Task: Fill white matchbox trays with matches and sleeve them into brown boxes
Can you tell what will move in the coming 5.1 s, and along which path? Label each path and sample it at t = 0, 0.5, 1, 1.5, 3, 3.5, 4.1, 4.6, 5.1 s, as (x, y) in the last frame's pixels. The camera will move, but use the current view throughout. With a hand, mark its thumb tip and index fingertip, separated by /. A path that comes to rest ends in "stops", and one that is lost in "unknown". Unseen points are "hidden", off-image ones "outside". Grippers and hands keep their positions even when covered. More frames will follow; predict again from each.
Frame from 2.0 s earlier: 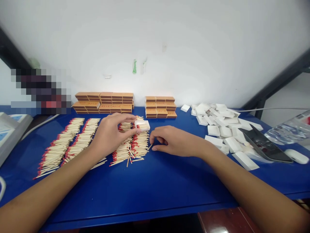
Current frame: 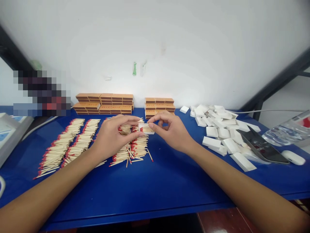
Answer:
white matchbox tray: (146, 129) (142, 124) (142, 124) (147, 132) (143, 129) (143, 129) (144, 129) (148, 134) (144, 129)
red-tipped match: (150, 155) (150, 155) (150, 155) (150, 155) (150, 155) (150, 155) (141, 165) (148, 129) hidden
red-tipped match: (138, 160) (138, 160) (138, 161) (147, 128) hidden hidden hidden hidden hidden
left hand: (145, 134)/(141, 120) (140, 127)/(135, 118) (142, 128)/(136, 118) (146, 138)/(141, 122) (142, 133)/(138, 121) (143, 132)/(138, 120) (144, 133)/(138, 121) (145, 138)/(143, 125) (144, 133)/(139, 120)
right hand: (150, 124)/(149, 124) (145, 156)/(146, 157) (148, 158)/(149, 161) (153, 129)/(155, 131) (145, 155)/(147, 158) (151, 155)/(152, 159) (149, 163)/(151, 165) (153, 130)/(155, 132) (147, 143)/(150, 145)

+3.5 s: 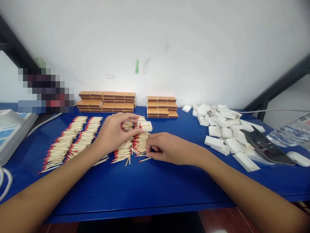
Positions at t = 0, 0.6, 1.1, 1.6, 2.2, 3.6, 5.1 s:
white matchbox tray: (145, 127) (145, 128) (149, 133) (146, 127) stops
red-tipped match: (145, 159) (143, 162) (149, 128) hidden hidden hidden hidden
left hand: (145, 130)/(140, 118) (146, 132)/(140, 119) (147, 137)/(145, 123) (146, 131)/(141, 119) stops
right hand: (153, 154)/(154, 157) (151, 161)/(152, 163) (155, 128)/(157, 131) (148, 142)/(151, 143) (153, 154)/(156, 156) (155, 155)/(161, 155) (154, 148)/(152, 153)

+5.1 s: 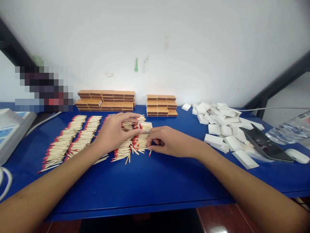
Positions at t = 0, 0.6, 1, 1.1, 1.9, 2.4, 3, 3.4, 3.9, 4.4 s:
red-tipped match: (150, 153) (150, 153) (154, 154) (155, 155) (158, 164) (151, 129) hidden hidden hidden hidden
red-tipped match: hidden (154, 153) (158, 159) (158, 159) (158, 164) (150, 129) hidden hidden hidden hidden
right hand: (154, 147)/(152, 151) (161, 149)/(164, 152) (159, 151)/(157, 152) (159, 151)/(159, 153) (163, 162)/(164, 163) (156, 129)/(158, 132) (155, 128)/(158, 130) (153, 128)/(156, 130) (151, 153)/(153, 155) (145, 158)/(148, 157)

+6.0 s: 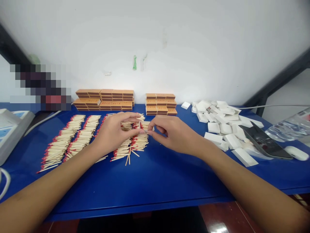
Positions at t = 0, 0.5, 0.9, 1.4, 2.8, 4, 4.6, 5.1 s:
red-tipped match: (127, 160) (127, 160) (127, 160) (127, 160) (123, 170) (137, 160) (143, 159) (148, 123)
red-tipped match: (129, 159) (129, 159) (129, 159) (129, 159) (128, 171) (137, 161) (143, 159) (148, 124)
left hand: (147, 133)/(142, 118) (144, 128)/(138, 116) (145, 128)/(138, 116) (144, 129)/(138, 116) (143, 128)/(138, 116) (144, 127)/(138, 115) (144, 127)/(137, 116) (147, 133)/(142, 117)
right hand: (153, 131)/(151, 133) (144, 151)/(146, 154) (136, 160)/(143, 156) (146, 153)/(147, 156) (122, 164)/(145, 162) (133, 165)/(150, 165) (145, 158)/(151, 160) (152, 124)/(153, 126)

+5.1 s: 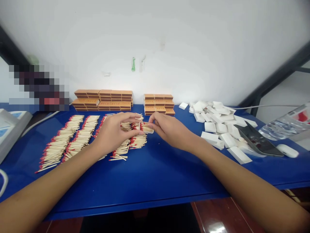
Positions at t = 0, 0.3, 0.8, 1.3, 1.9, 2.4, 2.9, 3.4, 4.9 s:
white matchbox tray: (147, 128) (146, 127) (146, 127) (145, 127) (146, 127) (146, 127) (147, 129) (141, 122) (142, 123)
left hand: (146, 132)/(141, 117) (146, 132)/(141, 118) (145, 131)/(141, 117) (145, 131)/(140, 117) (144, 131)/(140, 118) (145, 131)/(141, 118) (146, 133)/(142, 121) (139, 124)/(135, 116) (141, 126)/(136, 116)
right hand: (151, 124)/(152, 126) (148, 129)/(149, 131) (150, 128)/(150, 130) (154, 122)/(156, 123) (152, 122)/(155, 124) (150, 124)/(150, 125) (149, 126)/(152, 129) (145, 146)/(145, 149) (141, 148)/(142, 151)

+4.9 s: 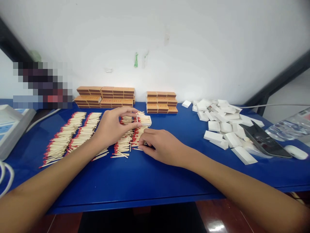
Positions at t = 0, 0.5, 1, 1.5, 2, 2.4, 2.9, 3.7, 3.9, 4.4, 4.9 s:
white matchbox tray: (144, 121) (145, 121) (145, 122) (145, 122) (145, 125) (148, 127) (148, 128) (146, 124) (143, 120) (142, 119) (150, 125)
red-tipped match: (138, 149) (138, 149) (138, 149) (138, 151) (146, 127) hidden hidden hidden hidden hidden hidden
left hand: (143, 124)/(139, 114) (143, 124)/(138, 113) (144, 125)/(138, 113) (144, 125)/(139, 114) (144, 128)/(140, 115) (147, 131)/(143, 118) (147, 131)/(143, 117) (146, 127)/(142, 115) (142, 123)/(138, 113) (141, 121)/(136, 114) (148, 128)/(144, 120)
right hand: (143, 145)/(143, 149) (142, 145)/(142, 149) (145, 146)/(146, 150) (143, 150)/(145, 151) (151, 127)/(153, 129) (152, 124)/(153, 126) (150, 129)/(145, 131) (153, 127)/(144, 128) (151, 132)/(141, 133) (175, 107)/(171, 107) (138, 108)/(138, 103)

